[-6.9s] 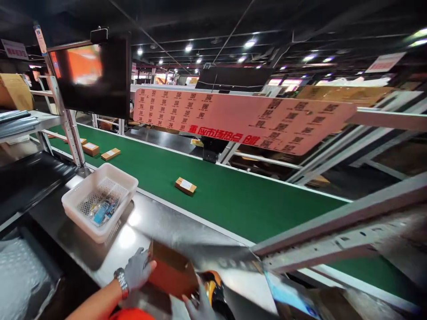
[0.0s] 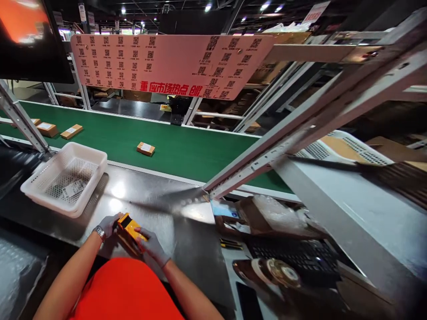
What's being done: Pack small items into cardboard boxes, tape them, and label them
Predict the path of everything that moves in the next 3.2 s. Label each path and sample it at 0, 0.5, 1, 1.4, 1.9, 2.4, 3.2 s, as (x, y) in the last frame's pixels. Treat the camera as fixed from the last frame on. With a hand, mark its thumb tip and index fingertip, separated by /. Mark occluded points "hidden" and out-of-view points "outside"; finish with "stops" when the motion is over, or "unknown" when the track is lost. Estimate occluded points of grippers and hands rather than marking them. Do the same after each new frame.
small cardboard box: hidden (125, 230) (126, 232) (129, 236) (126, 231) (142, 234) (122, 235)
yellow tape dispenser: (133, 230) (138, 239) (142, 242) (149, 250) (156, 256) (163, 242) (128, 230)
right hand: (135, 238)/(133, 232) (140, 251)/(137, 237) (143, 255)/(141, 242) (151, 267)/(148, 250) (160, 273)/(154, 258) (174, 260)/(164, 242) (135, 243)/(131, 230)

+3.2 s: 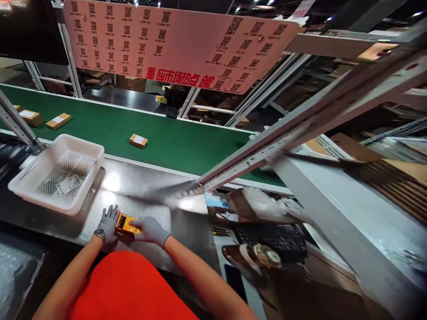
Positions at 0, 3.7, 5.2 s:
small cardboard box: (121, 229) (126, 212) (126, 212)
yellow tape dispenser: (129, 225) (177, 212) (177, 212)
white shipping label: (69, 185) (154, 243) (199, 300)
left hand: (117, 237)/(120, 211) (164, 257)/(156, 251) (200, 302)/(187, 295)
right hand: (136, 238)/(131, 225) (171, 263)/(163, 263) unknown

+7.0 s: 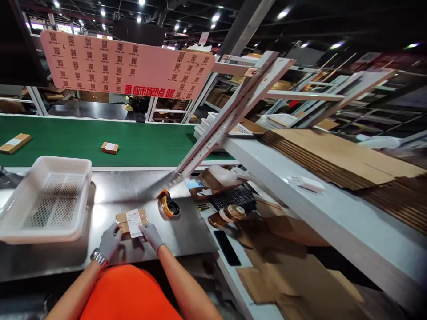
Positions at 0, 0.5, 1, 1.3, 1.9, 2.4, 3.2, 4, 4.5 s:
small cardboard box: (131, 221) (133, 222) (132, 224) (121, 225) (115, 227) (116, 226) (116, 226) (117, 227) (130, 226)
white shipping label: (134, 223) (135, 225) (136, 223) (126, 224) (121, 224) (121, 224) (121, 222) (122, 224) (131, 225)
left hand: (121, 229)/(123, 231) (135, 227)/(137, 217) (142, 233)/(137, 214) (131, 230)/(124, 214) (126, 228)/(118, 215) (127, 228)/(117, 215) (126, 228)/(118, 214) (128, 230)/(117, 216) (131, 234)/(122, 215)
right hand: (137, 226)/(140, 230) (139, 228)/(144, 233) (157, 210)/(153, 216) (157, 222)/(153, 217) (157, 230)/(160, 227) (157, 223)/(162, 227) (156, 224)/(158, 222) unknown

